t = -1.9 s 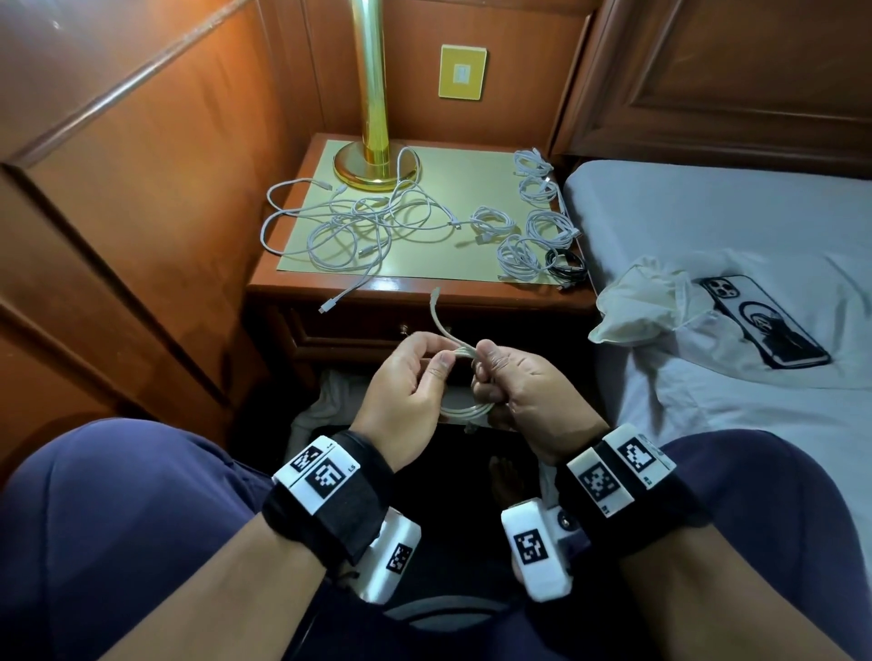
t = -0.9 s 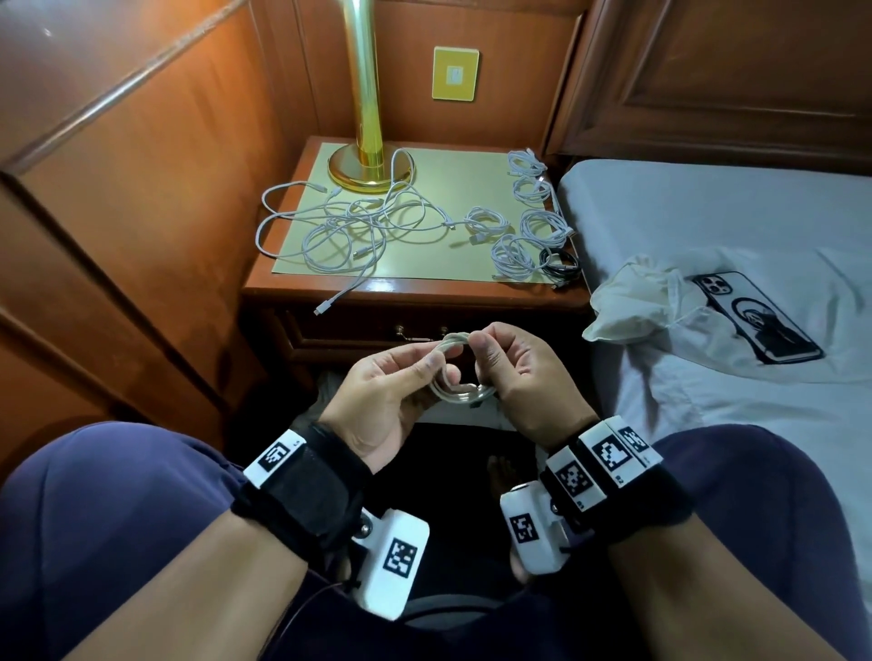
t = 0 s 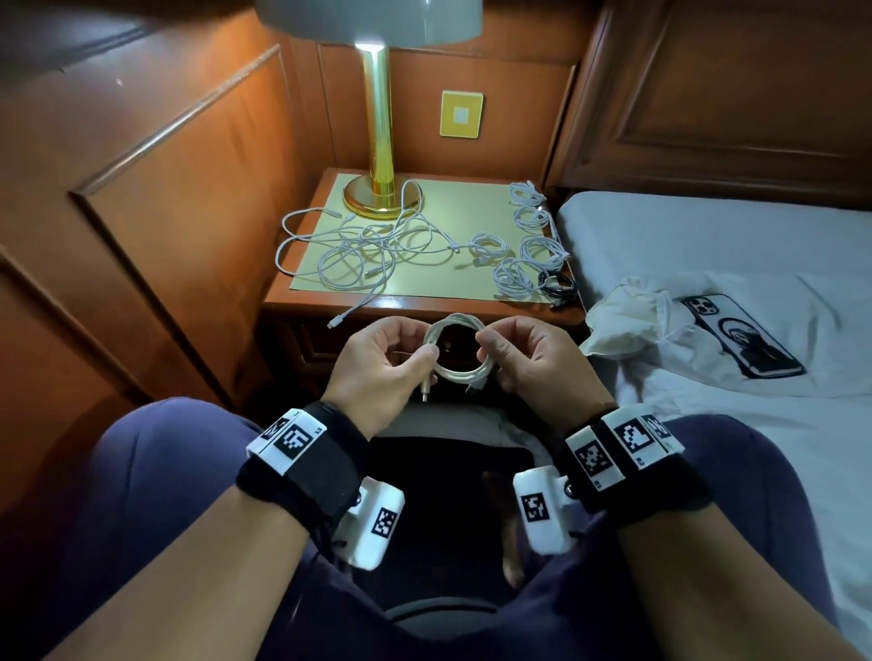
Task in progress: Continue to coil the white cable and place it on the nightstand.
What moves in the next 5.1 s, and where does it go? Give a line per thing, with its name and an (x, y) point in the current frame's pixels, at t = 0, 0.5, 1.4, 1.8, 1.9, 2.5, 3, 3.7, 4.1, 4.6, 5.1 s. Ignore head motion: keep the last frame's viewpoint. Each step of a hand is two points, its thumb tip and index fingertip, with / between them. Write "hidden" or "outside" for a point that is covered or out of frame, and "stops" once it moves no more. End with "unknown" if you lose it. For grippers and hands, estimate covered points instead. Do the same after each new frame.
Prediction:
small white cable: (458, 348) (493, 307) (492, 216) (485, 224) stops
white USB cable: (402, 243) (402, 243) (402, 243) (402, 243) (402, 243) (428, 206) (427, 228) (456, 211) (453, 215) (424, 251) (428, 230)
left hand: (432, 347)/(432, 340) (472, 274)/(466, 273) (439, 242)/(434, 241) (434, 249)/(435, 250) (428, 249)/(433, 248) (435, 200)/(438, 213) (419, 290)/(413, 263) (432, 251)/(420, 208) (419, 227)/(425, 238) (400, 192)/(414, 199) (389, 217)/(400, 231)
right hand: (481, 331)/(482, 347) (519, 295)/(520, 302) (502, 216)/(502, 217) (494, 217)/(497, 228) (498, 213)/(502, 226) (445, 201)/(439, 197) (462, 221)/(453, 209) (503, 197)/(507, 183) (502, 203)/(507, 192) (433, 249)/(432, 258) (450, 183)/(452, 182)

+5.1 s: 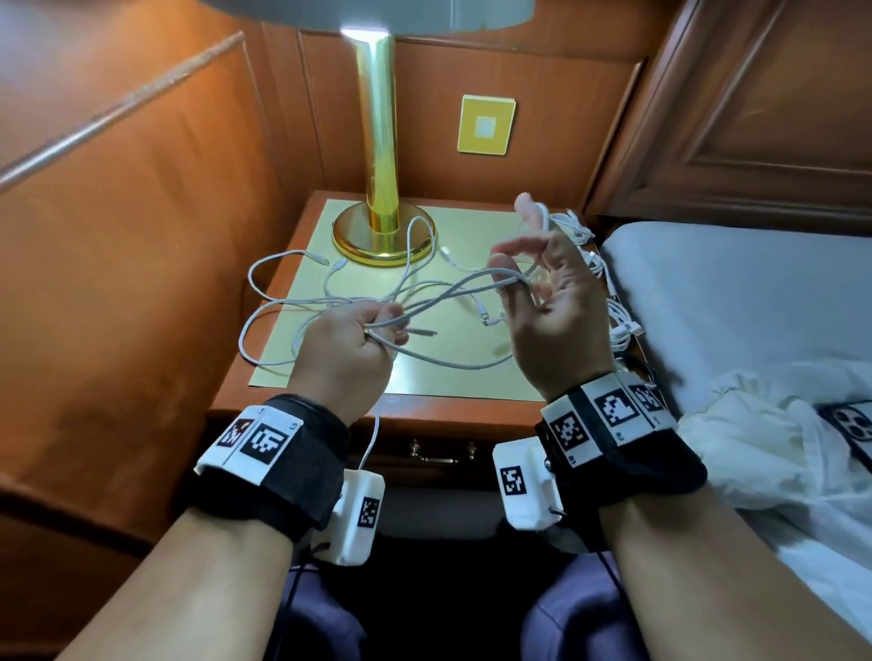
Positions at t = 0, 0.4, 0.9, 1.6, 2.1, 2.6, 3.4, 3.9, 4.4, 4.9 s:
white USB cable: (450, 303) (458, 315) (454, 612) outside (522, 530) (502, 640) outside outside (502, 643) (471, 602)
left hand: (393, 302)/(411, 319) (398, 311)/(411, 314) outside/(387, 602) outside (376, 582)/(353, 648) outside (472, 653)/outside (469, 660)/outside (443, 618)/(455, 640) (394, 577)/(393, 624)
right hand: (496, 259)/(498, 256) (521, 282)/(520, 268) (532, 651)/(549, 559) outside (797, 547)/(783, 531) outside outside (556, 637)/outside (612, 592)/(608, 634) (629, 578)/(637, 622)

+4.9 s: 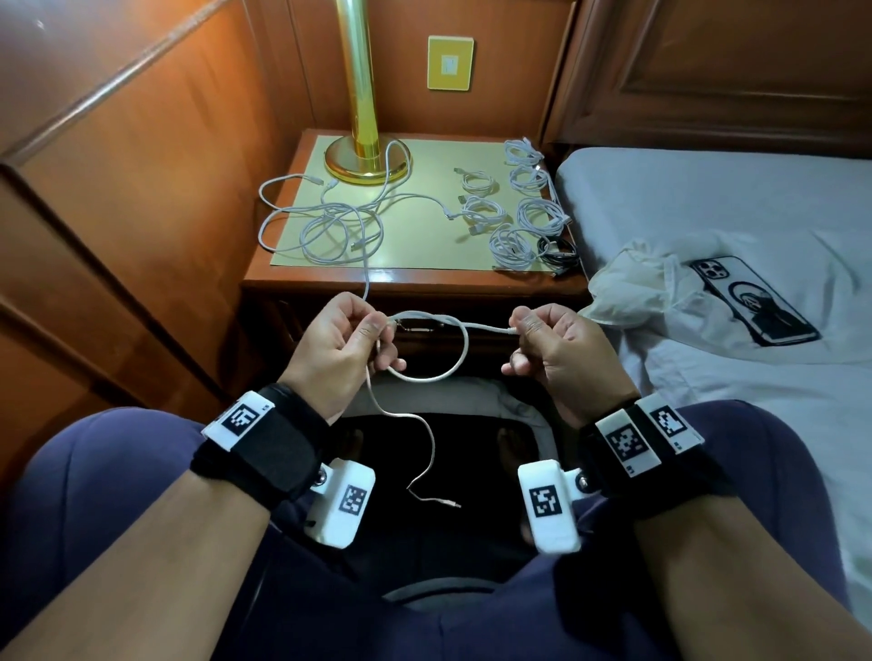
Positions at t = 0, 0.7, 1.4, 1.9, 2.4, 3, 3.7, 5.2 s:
white USB cable: (426, 346) (470, 322) (483, 332) (453, 376) (453, 366) (441, 363) (486, 331) (451, 379)
left hand: (377, 317)/(376, 328) (401, 332)/(411, 326) (435, 364)/(444, 373) (416, 330)/(426, 329) (434, 339)/(450, 351) (437, 353)/(429, 352) (410, 328)/(419, 338) (417, 324)/(411, 329)
right hand: (514, 311)/(516, 329) (513, 308)/(494, 314) (496, 323)/(484, 327) (475, 338)/(473, 367) (479, 334)/(485, 354) (465, 334)/(467, 362) (525, 295)/(524, 323) (473, 339)/(481, 365)

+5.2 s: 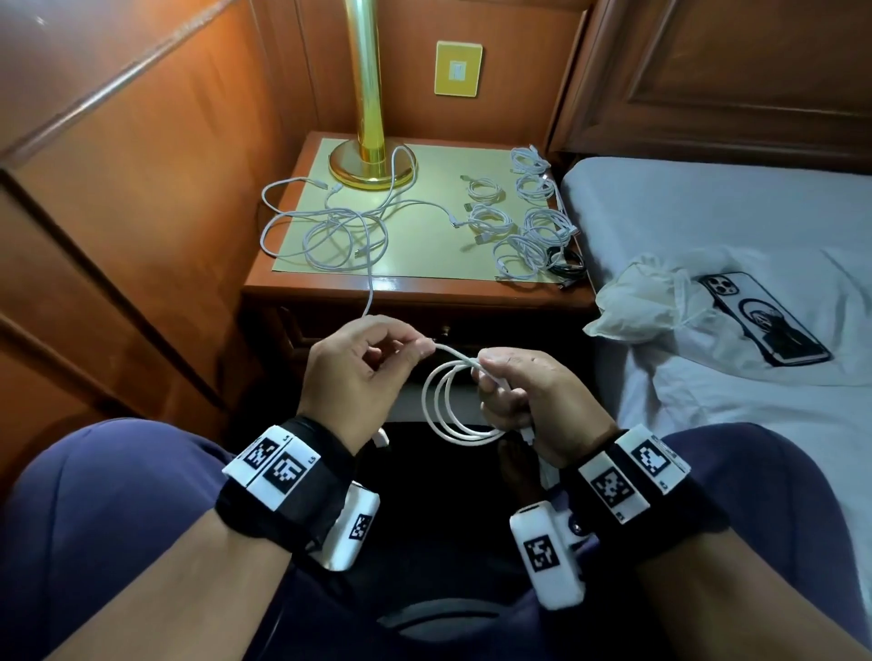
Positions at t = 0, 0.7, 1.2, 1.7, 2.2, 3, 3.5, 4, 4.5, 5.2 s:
white USB cable: (461, 399) (501, 245) (534, 223) (547, 233) (549, 227) (544, 223) (537, 238) (550, 230) (539, 227) (540, 222)
left hand: (426, 340)/(419, 345) (494, 244)/(483, 230) (527, 207)/(540, 201) (524, 230)/(525, 220) (509, 247)/(508, 251) (548, 229)/(552, 217) (546, 234)/(524, 258) (535, 268)/(532, 236) (515, 244)/(519, 232) (531, 230)/(523, 224)
right hand: (484, 359)/(492, 386) (528, 210)/(543, 229) (556, 188)/(558, 219) (587, 196)/(584, 226) (593, 194)/(594, 217) (572, 192)/(558, 217) (559, 208)/(550, 229) (583, 192)/(567, 224) (574, 195)/(556, 225) (572, 203)/(562, 229)

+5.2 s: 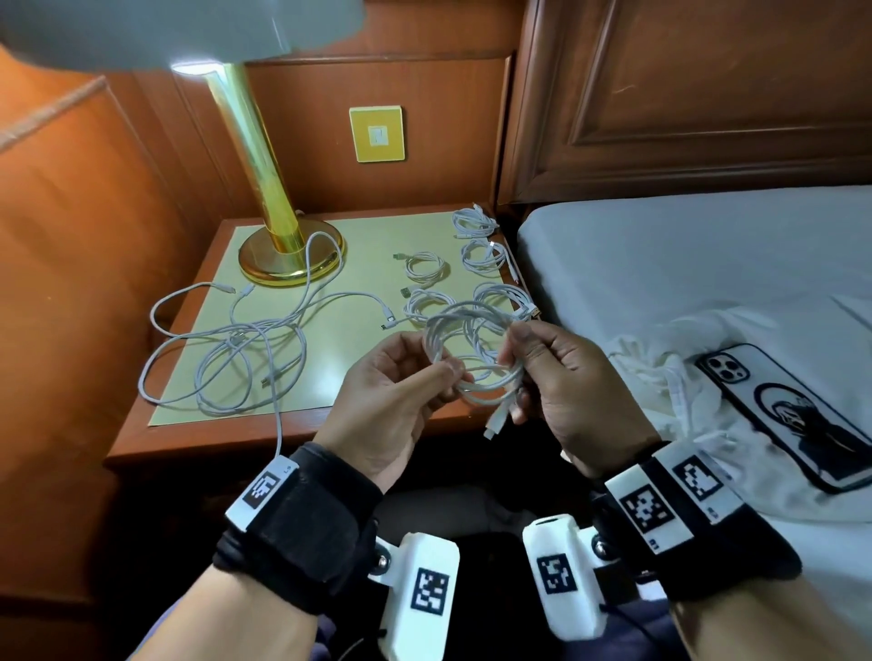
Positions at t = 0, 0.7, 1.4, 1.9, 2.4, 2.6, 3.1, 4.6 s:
white USB cable: (471, 352) (477, 359) (460, 355) (475, 342) (422, 382) (374, 383) (376, 372) (376, 372)
thick coiled white cable: (488, 339) (488, 339) (488, 339) (488, 339) (488, 339) (488, 339) (488, 339) (452, 362)
left hand: (460, 366)/(447, 361) (469, 377)/(460, 362) (436, 384)/(457, 339) (470, 369)/(450, 334) (401, 370)/(380, 366) (356, 377)/(345, 378) (344, 373)/(332, 355) (406, 379)/(408, 341)
right hand: (511, 323)/(502, 363) (502, 331)/(494, 349) (490, 331)/(480, 348) (505, 328)/(502, 336) (449, 390)/(448, 376) (419, 413)/(424, 381) (424, 378)/(420, 363) (440, 390)/(452, 387)

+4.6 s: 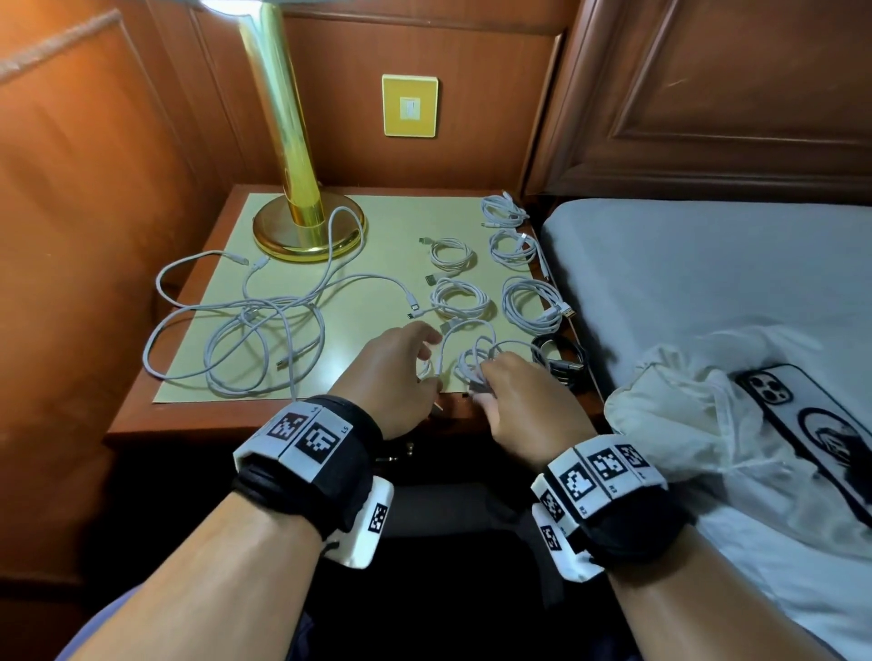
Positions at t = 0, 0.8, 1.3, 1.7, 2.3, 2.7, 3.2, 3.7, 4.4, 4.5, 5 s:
thick coiled white cable: (484, 360) (598, 365) (596, 385) (599, 369) (604, 369) (622, 367) (607, 380) (595, 402) (599, 392) (605, 395) (632, 383)
left hand: (438, 375)/(441, 334) (592, 359)/(592, 346) (591, 382)/(592, 401) (590, 354)/(611, 365) (588, 340)/(613, 365) (597, 329)/(563, 383) (531, 323)/(533, 345) (535, 324)/(563, 317) (523, 311)/(518, 292) (540, 316)/(567, 308) (631, 389)/(592, 408)
right hand: (471, 389)/(483, 387) (627, 355)/(586, 357) (630, 348)/(628, 399) (627, 323)/(596, 349) (618, 324)/(625, 349) (652, 316)/(642, 358) (637, 321)/(646, 359) (603, 340)/(616, 371) (607, 336)/(628, 371) (611, 339)/(630, 373) (652, 317)/(650, 355)

